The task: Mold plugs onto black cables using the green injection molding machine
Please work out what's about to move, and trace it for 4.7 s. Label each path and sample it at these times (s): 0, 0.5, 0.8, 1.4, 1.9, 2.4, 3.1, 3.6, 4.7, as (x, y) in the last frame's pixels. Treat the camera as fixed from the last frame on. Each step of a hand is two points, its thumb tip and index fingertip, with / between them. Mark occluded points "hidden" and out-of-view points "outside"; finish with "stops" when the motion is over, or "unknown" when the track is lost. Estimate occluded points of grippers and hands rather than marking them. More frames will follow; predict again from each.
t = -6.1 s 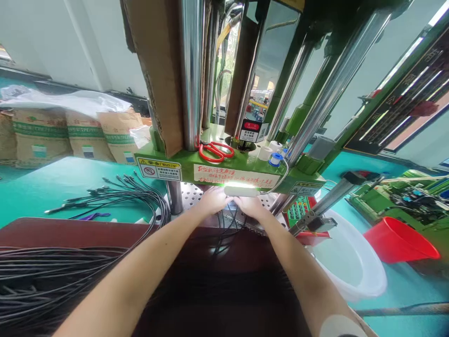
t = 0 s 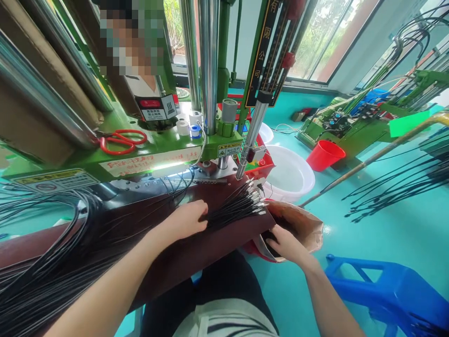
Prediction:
bunch of black cables with metal tips: (223, 211) (220, 210) (217, 202) (252, 203) (255, 201) (256, 203) (257, 218) (230, 240) (212, 257)
left hand: (204, 220)/(204, 220) (201, 199)/(202, 200) (207, 210)/(208, 213) (252, 208)/(248, 217) (256, 208)/(249, 208) (258, 209)/(251, 218) (265, 224)/(262, 232) (243, 218)/(244, 229) (234, 223)/(228, 230)
right hand: (271, 239)/(260, 226) (256, 247)/(245, 234) (242, 193)/(236, 187) (264, 191)/(252, 186) (270, 190)/(260, 178) (284, 183)/(271, 178) (273, 180)/(257, 178) (225, 225)/(207, 211) (237, 209)/(228, 206)

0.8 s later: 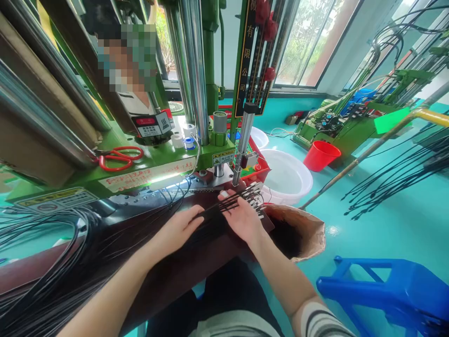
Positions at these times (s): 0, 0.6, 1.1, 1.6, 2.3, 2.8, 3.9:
bunch of black cables with metal tips: (214, 210) (248, 208) (250, 205) (252, 208) (254, 223) (229, 247) (212, 266)
left hand: (204, 219)/(205, 222) (248, 213)/(244, 222) (251, 212)/(245, 213) (253, 213)/(247, 222) (262, 227)/(260, 236) (240, 224)/(242, 234) (231, 229)/(226, 237)
right hand: (237, 198)/(231, 193) (257, 195)/(245, 191) (262, 194)/(253, 183) (276, 186)/(264, 182) (265, 184)/(250, 183) (222, 232)/(204, 219) (234, 215)/(225, 213)

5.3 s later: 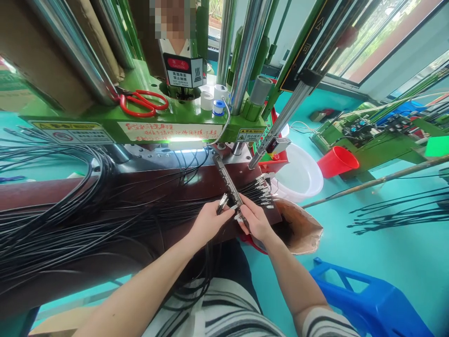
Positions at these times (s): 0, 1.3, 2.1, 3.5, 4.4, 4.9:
slotted metal jig bar: (229, 184) (225, 186) (229, 187) (225, 193) (223, 192) (217, 194)
bunch of black cables with metal tips: (213, 236) (211, 235) (212, 232) (210, 233) (208, 232) (204, 233)
left hand: (233, 210)/(228, 216) (229, 201)/(223, 206) (225, 193)/(219, 200) (218, 188)/(209, 195) (210, 187)/(204, 201) (206, 188)/(197, 200)
right hand: (241, 204)/(234, 193) (239, 209)/(232, 195) (243, 206)/(234, 196) (240, 209)/(230, 199) (238, 209)/(229, 199) (233, 213)/(224, 200)

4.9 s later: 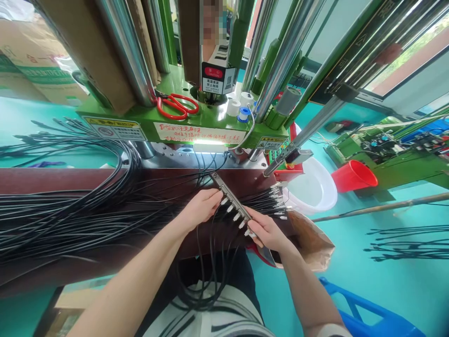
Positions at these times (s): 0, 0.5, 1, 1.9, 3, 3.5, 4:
slotted metal jig bar: (232, 199) (246, 204) (217, 191) stops
bunch of black cables with metal tips: (220, 239) (231, 247) (224, 227) (223, 218) stops
bunch of black cables with plugs: (206, 170) (206, 170) (206, 170) (206, 170) (206, 170) (206, 170) (203, 160)
left hand: (224, 192)/(214, 204) (217, 213)/(215, 209) (181, 182)/(181, 182) (196, 172)/(191, 179) stops
right hand: (248, 221)/(238, 206) (261, 211)/(254, 207) (238, 190)/(232, 189) (238, 174)/(232, 174) (238, 164)/(233, 164) unknown

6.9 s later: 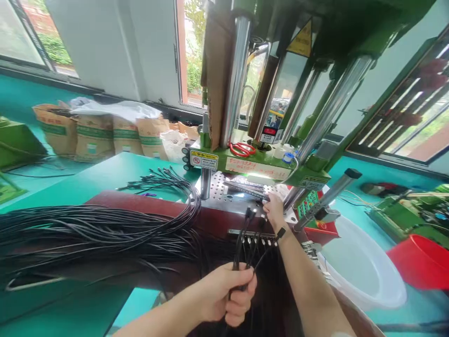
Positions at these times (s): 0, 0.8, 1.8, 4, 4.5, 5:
slotted metal jig bar: (251, 234) (251, 234) (254, 221) hidden hidden hidden
slotted metal jig bar: (247, 190) (255, 215) hidden hidden hidden hidden
bunch of black cables with metal tips: (261, 262) (261, 262) (265, 258) (249, 209) stops
bunch of black cables with plugs: (242, 257) (161, 177) hidden hidden hidden hidden
left hand: (252, 268)/(247, 285) (172, 174)/(170, 177) (252, 264)/(249, 254) (236, 192)/(237, 188) (242, 188)/(241, 187) (240, 187)/(241, 188)
right hand: (268, 192)/(268, 196) (278, 222)/(276, 218) (281, 223)/(271, 220) (260, 192)/(258, 194) (255, 189)/(254, 189) (255, 190)/(252, 188)

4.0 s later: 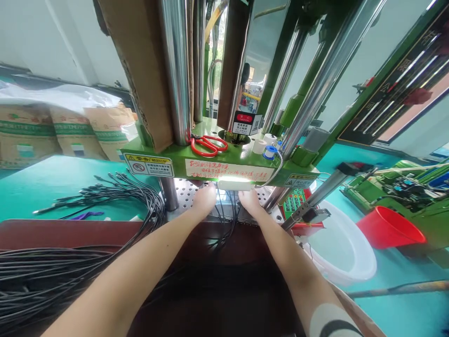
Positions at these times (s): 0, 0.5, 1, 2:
left hand: (212, 196)/(214, 189) (218, 190)/(218, 188) (217, 189)/(219, 189) (225, 186)/(226, 186)
right hand: (242, 191)/(240, 193) (235, 190)/(234, 188) (235, 190)/(232, 188) (234, 186)/(229, 187)

